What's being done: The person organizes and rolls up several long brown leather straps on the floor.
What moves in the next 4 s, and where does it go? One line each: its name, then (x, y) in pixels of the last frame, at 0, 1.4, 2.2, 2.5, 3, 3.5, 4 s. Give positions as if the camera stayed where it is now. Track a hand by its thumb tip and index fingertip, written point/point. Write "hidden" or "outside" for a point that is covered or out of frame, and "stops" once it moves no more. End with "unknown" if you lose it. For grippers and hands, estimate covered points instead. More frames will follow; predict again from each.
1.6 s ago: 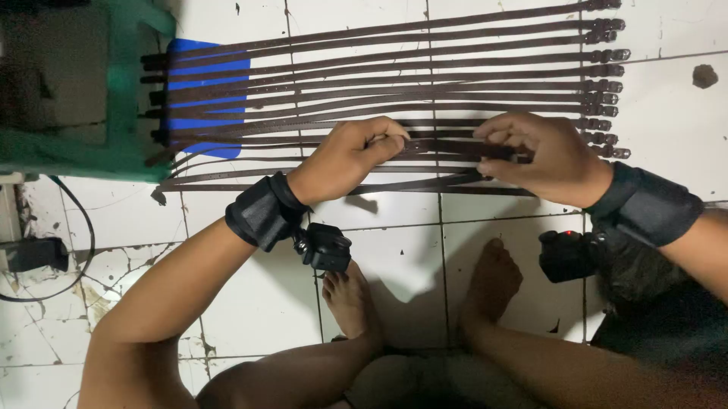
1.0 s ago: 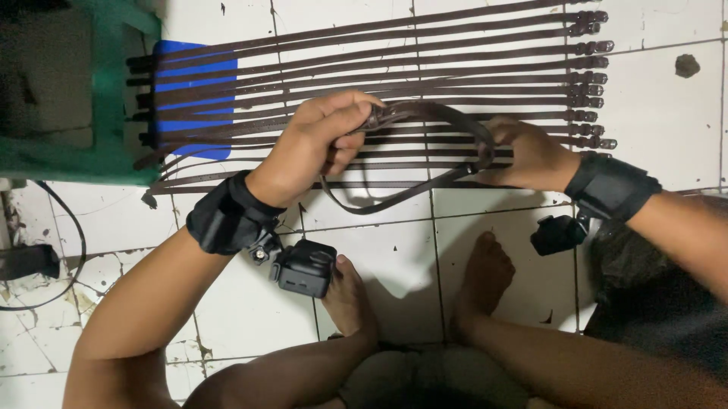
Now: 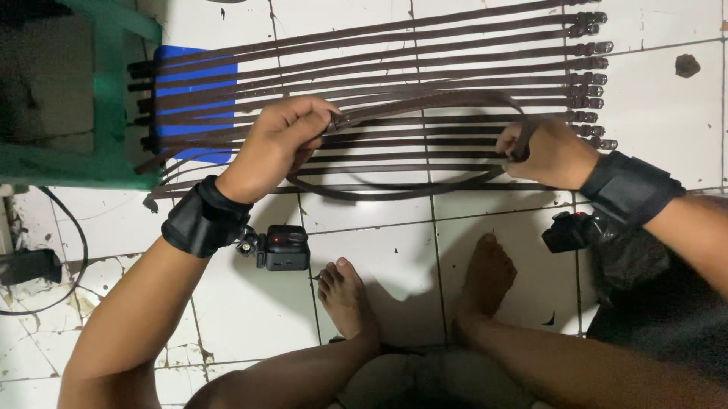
brown leather strap with buckle: (421, 102) (428, 115) (432, 115) (430, 118) (430, 111) (420, 80) (381, 72)
left hand: (321, 115)/(337, 120) (372, 115)/(381, 117) (392, 119)/(404, 119) (381, 115)/(398, 117) (383, 120)/(396, 118) (328, 88)/(354, 97) (230, 64)/(248, 85)
right hand: (505, 169)/(504, 152) (456, 135)/(465, 95) (448, 139)/(447, 96) (457, 142)/(448, 91) (443, 138)/(438, 93) (500, 144)/(493, 121) (508, 161)/(495, 141)

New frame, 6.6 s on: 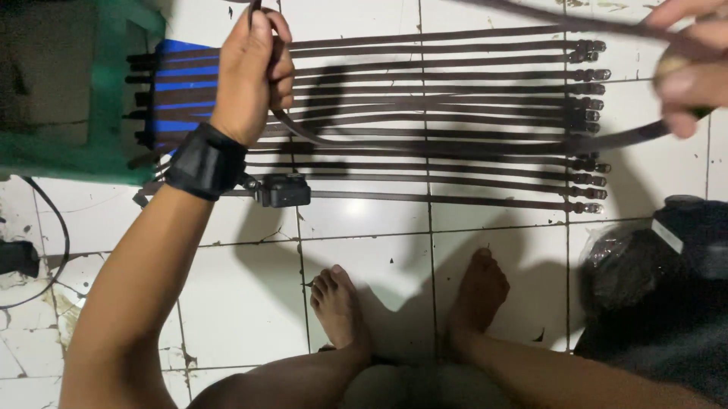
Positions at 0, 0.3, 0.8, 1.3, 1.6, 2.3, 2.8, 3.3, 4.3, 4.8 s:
brown leather strap with buckle: (455, 148) (429, 74) (446, 106) (449, 109) (448, 124) (447, 134) (455, 124) (456, 126) (450, 132) (449, 131)
left hand: (255, 14)/(282, 43) (358, 87)/(349, 93) (397, 116)/(394, 100) (399, 130)/(398, 120) (419, 138)/(414, 130) (405, 129)/(419, 136) (419, 127)/(418, 130) (440, 127)/(439, 125) (437, 151)/(446, 131) (431, 145)/(430, 122)
right hand: (671, 75)/(664, 53) (524, 135)/(522, 128) (506, 129)/(499, 105) (508, 127)/(501, 107) (482, 150)/(483, 119) (470, 150)/(469, 115) (481, 144)/(486, 111) (478, 146)/(482, 113) (461, 149)/(463, 119) (461, 149)/(467, 120)

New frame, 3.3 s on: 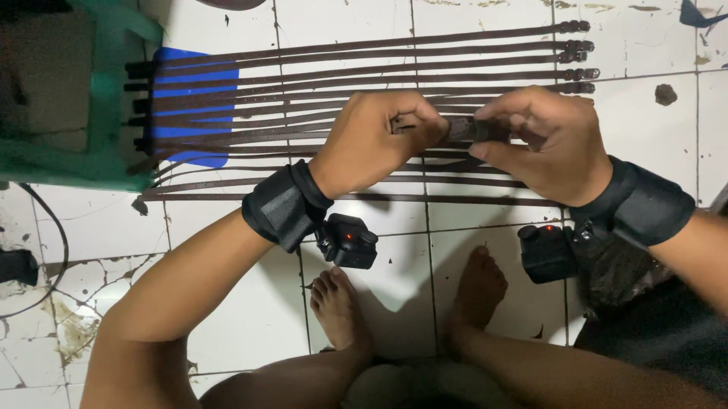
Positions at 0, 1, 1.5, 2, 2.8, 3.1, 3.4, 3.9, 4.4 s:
brown leather strap with buckle: (458, 130) (452, 135) (451, 134) (456, 134) (451, 127) (450, 137) (450, 140) (449, 145) (453, 150)
left hand: (442, 131)/(441, 128) (439, 155)/(448, 134) (434, 148)/(433, 125) (420, 132)/(410, 134) (421, 129)/(426, 117) (419, 140)/(429, 137) (413, 138)/(434, 114) (448, 175)/(453, 117) (443, 171)/(443, 140)
right hand: (480, 149)/(484, 116) (463, 152)/(465, 122) (463, 152)/(469, 123) (491, 144)/(500, 120) (474, 143)/(482, 112) (476, 150)/(476, 122) (478, 147)/(476, 120) (478, 151)/(476, 126) (466, 162)/(468, 137)

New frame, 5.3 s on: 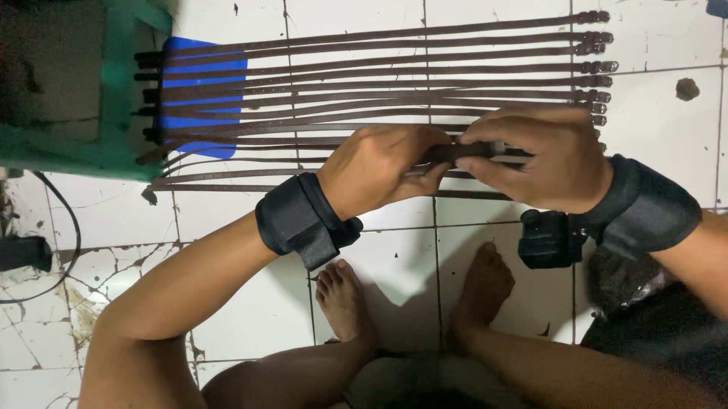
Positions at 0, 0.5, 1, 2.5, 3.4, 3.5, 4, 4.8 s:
brown leather strap with buckle: (455, 151) (454, 161) (450, 154) (473, 151) (472, 136) stops
left hand: (443, 171)/(446, 144) (442, 178)/(444, 150) (429, 177)/(428, 147) (454, 150)/(446, 159) (455, 139)/(449, 144) (450, 141)/(444, 146) (454, 138)/(448, 140) (457, 142)/(446, 142)
right hand: (464, 168)/(468, 142) (471, 167)/(471, 143) (480, 160)/(478, 135) (468, 172)/(473, 132) (474, 155)/(477, 123) (474, 156)/(474, 126) (474, 156)/(479, 125) (466, 158)/(467, 130)

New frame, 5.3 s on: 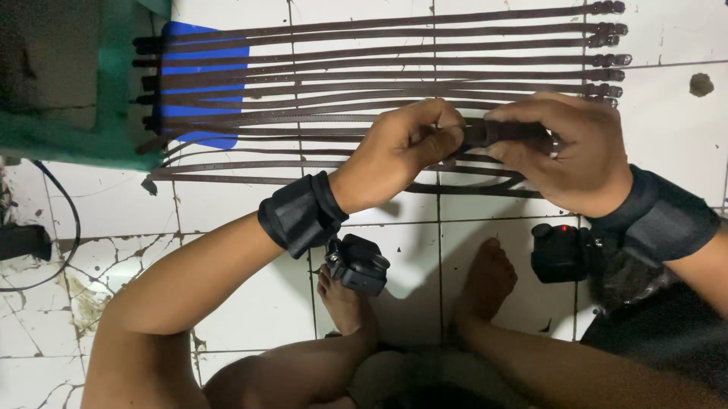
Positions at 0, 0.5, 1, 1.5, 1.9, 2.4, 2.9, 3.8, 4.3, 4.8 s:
brown leather strap with buckle: (478, 134) (477, 141) (482, 148) (478, 143) (479, 143) (478, 152) (455, 122) (265, 302) stops
left hand: (455, 136)/(456, 144) (450, 138)/(445, 154) (463, 156)/(471, 162) (458, 137)/(456, 168) (464, 139)/(461, 159) (461, 158)/(456, 169) (422, 154)/(418, 149) (216, 226)/(217, 223) (349, 187)/(354, 172) (375, 203)/(405, 177)
right hand: (492, 149)/(491, 118) (488, 158)/(486, 127) (482, 160)/(479, 129) (486, 160)/(483, 131) (478, 162)/(477, 131) (476, 173)/(475, 139) (503, 136)/(500, 118) (590, 133)/(590, 125) (583, 215)/(583, 206) (581, 205)/(585, 197)

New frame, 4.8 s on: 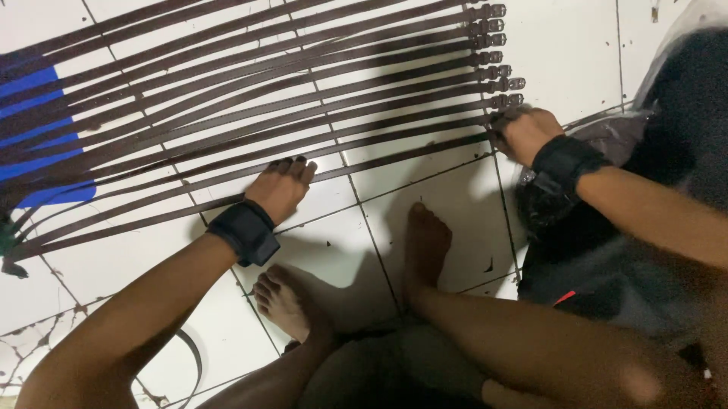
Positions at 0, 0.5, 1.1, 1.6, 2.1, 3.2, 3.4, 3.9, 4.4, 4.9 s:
brown leather strap with buckle: (318, 177) (315, 176) (315, 167) (319, 167) (320, 167) (292, 182) (309, 174) (302, 173) stops
brown leather strap with buckle: (318, 153) (318, 153) (318, 153) (321, 152) (322, 148) (293, 161) (312, 155) (305, 154) (301, 162) (301, 161)
left hand: (287, 199)/(309, 163) (291, 189)/(299, 171) (307, 166)/(303, 150) (301, 170)/(306, 159) (306, 179)/(305, 172) (417, 164)/(417, 145) (449, 151)/(451, 128) (456, 147)/(461, 133) (454, 144)/(457, 129) (462, 131)/(459, 126)
right hand: (496, 140)/(497, 131) (502, 148)/(500, 132) (511, 127)/(514, 113) (503, 129)/(501, 120) (500, 151)/(512, 133) (519, 141)/(513, 121) (519, 116)/(514, 112) (504, 104)/(502, 94) (503, 109)/(501, 99) (506, 124)/(501, 120)

